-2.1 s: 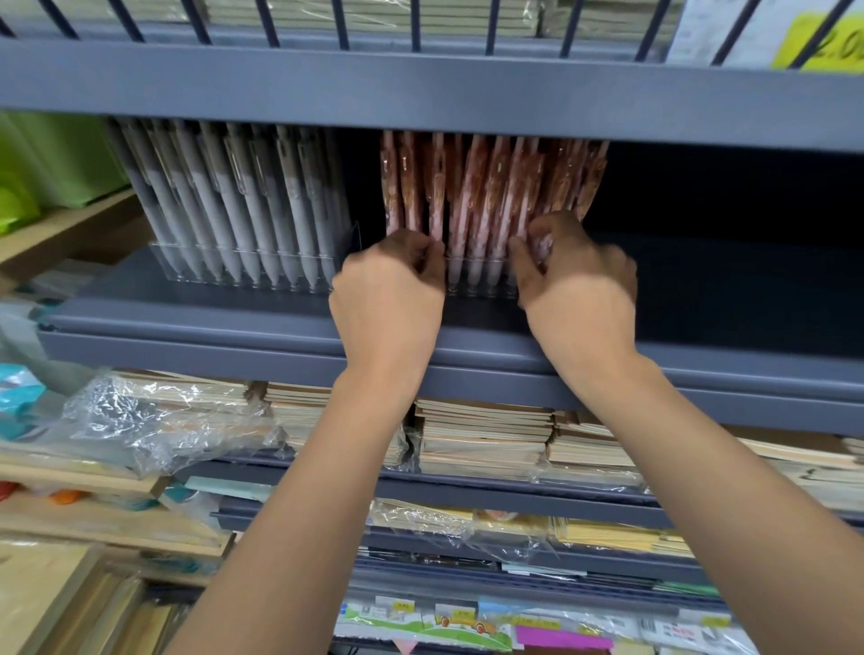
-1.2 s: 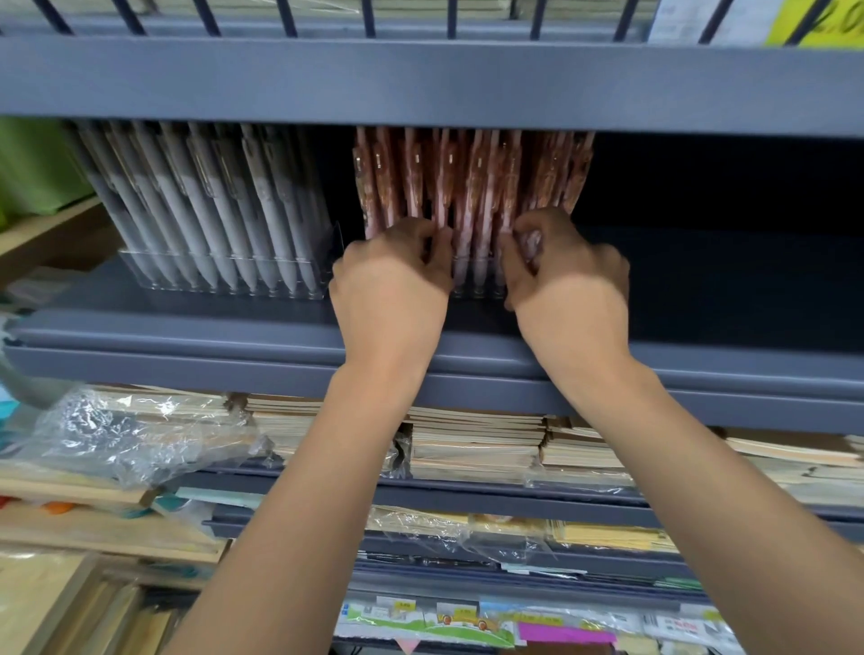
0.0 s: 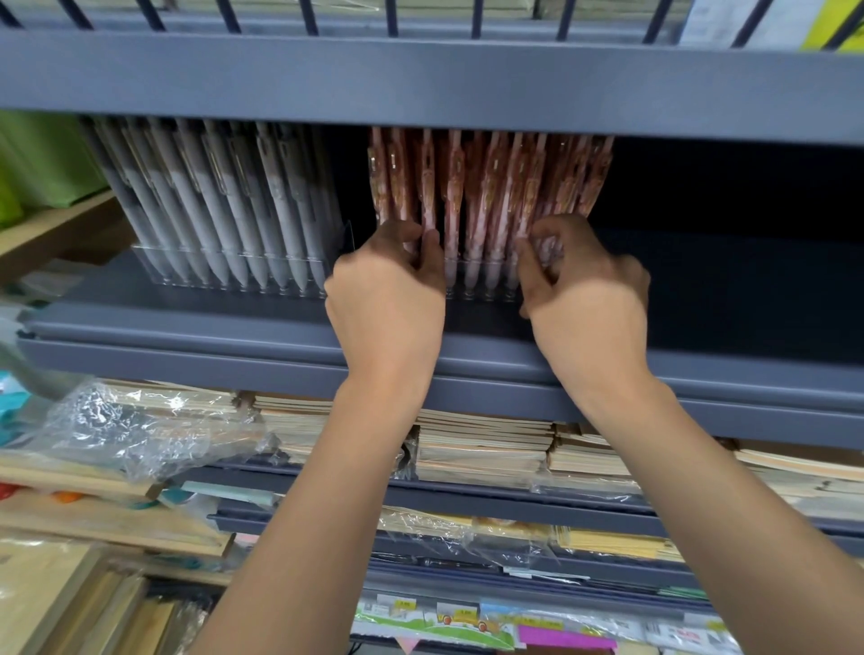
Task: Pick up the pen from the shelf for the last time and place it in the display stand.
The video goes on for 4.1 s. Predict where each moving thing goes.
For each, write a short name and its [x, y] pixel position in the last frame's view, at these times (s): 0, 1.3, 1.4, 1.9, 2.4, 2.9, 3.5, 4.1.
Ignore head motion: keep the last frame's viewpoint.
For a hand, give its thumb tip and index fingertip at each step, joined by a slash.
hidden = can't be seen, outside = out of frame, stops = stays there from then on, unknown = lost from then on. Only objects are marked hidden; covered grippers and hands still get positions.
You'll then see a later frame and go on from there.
left hand: [428, 226]/[425, 227] [486, 217]/[472, 235] [487, 218]/[473, 234] [484, 215]/[466, 234] [505, 224]/[495, 229] [511, 230]/[497, 247] [501, 230]/[495, 245] [496, 230]/[489, 242]
right hand: [523, 238]/[529, 230] [525, 237]/[529, 230] [526, 236]/[531, 231] [533, 230]/[533, 231] [587, 221]/[600, 220] [573, 233]/[583, 219] stops

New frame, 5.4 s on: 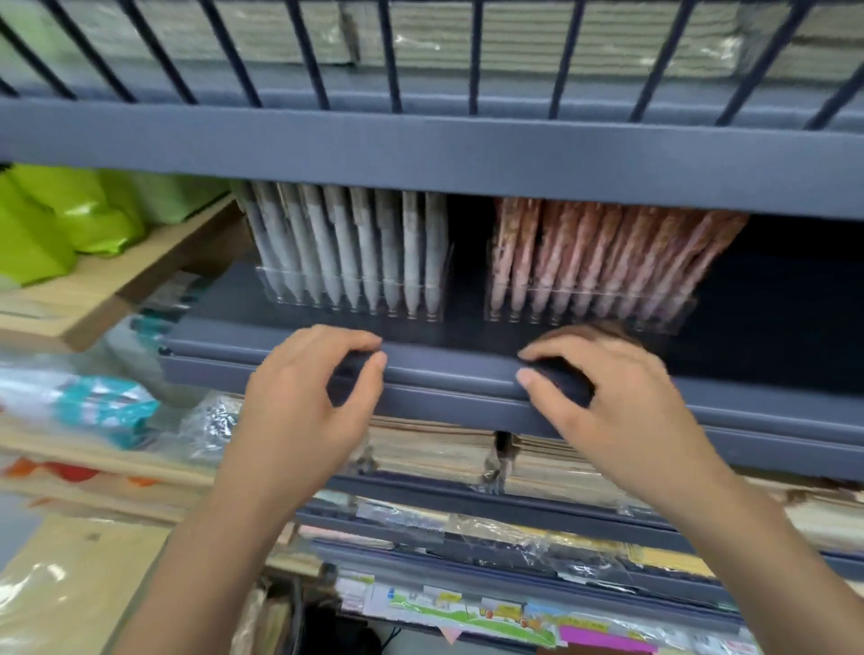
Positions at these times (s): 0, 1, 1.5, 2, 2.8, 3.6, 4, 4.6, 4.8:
white click pen: [282, 244] [282, 244] [282, 244] [283, 223] stops
left hand: [377, 355]/[379, 344] [264, 248]/[268, 240] [266, 254]/[254, 243] [275, 257]/[280, 246] [283, 254]/[280, 251] [288, 246]/[275, 250] [288, 250]/[278, 245] [287, 252]/[273, 253] [282, 255]/[277, 250]
right hand: [523, 369]/[522, 354] [431, 273]/[444, 267] [431, 276]/[436, 274] [430, 274]/[436, 274] [433, 274]/[439, 271] [429, 272]/[436, 274] [431, 271]/[438, 273] stops

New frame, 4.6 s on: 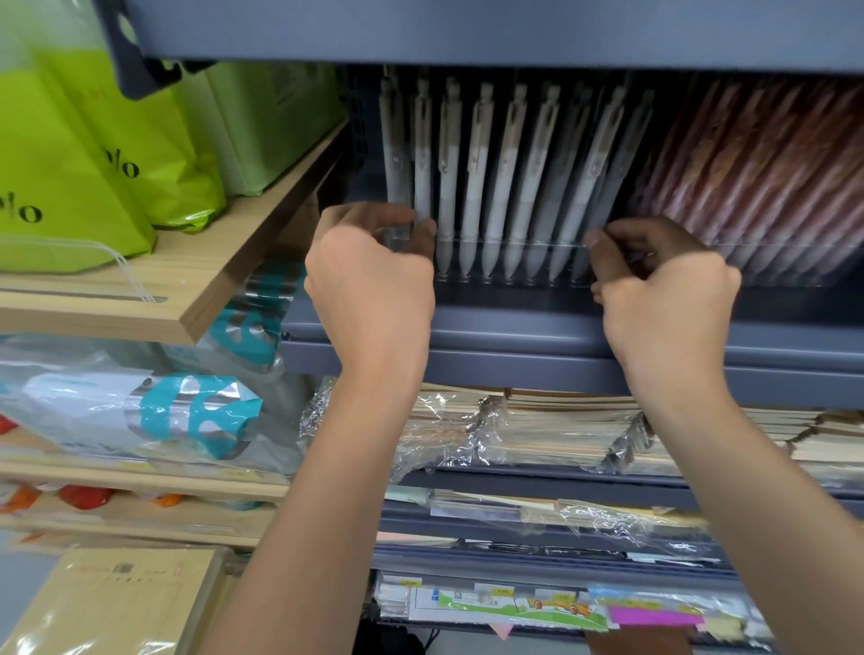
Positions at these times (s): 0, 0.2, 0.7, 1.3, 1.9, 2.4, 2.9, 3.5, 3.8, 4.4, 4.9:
left hand: [426, 213]/[415, 213] [417, 217]/[411, 212] [437, 217]/[422, 217] [440, 222]/[433, 211] [446, 215]/[433, 214] [466, 219]/[465, 223] [468, 224]/[464, 210] [475, 222]/[468, 220] [481, 223]/[473, 227] [495, 223]/[491, 216] [502, 218]/[493, 221]

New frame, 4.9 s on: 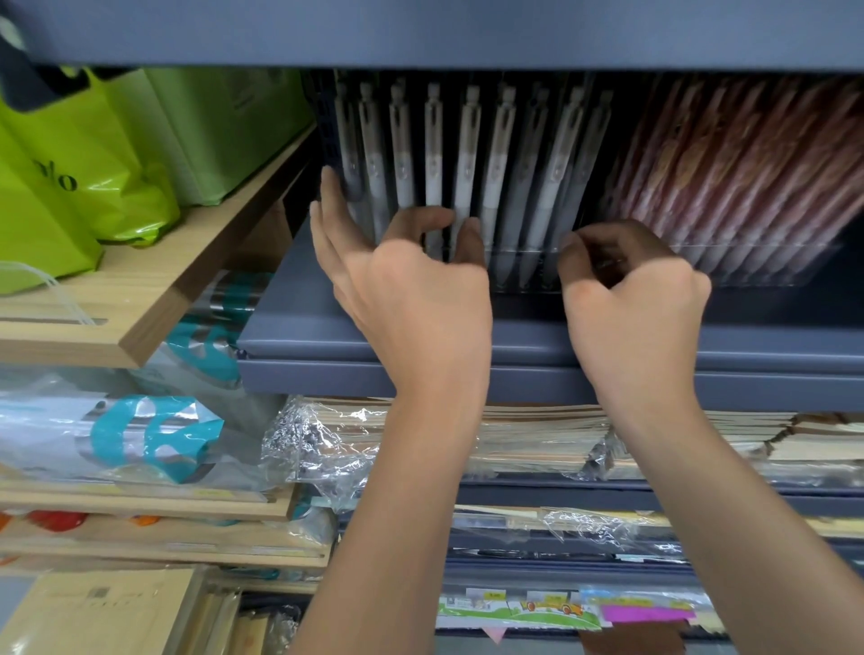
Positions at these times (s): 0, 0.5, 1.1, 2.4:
left hand: [466, 225]/[457, 227] [486, 208]/[479, 200] [487, 213]/[477, 215] [515, 229]/[500, 209]

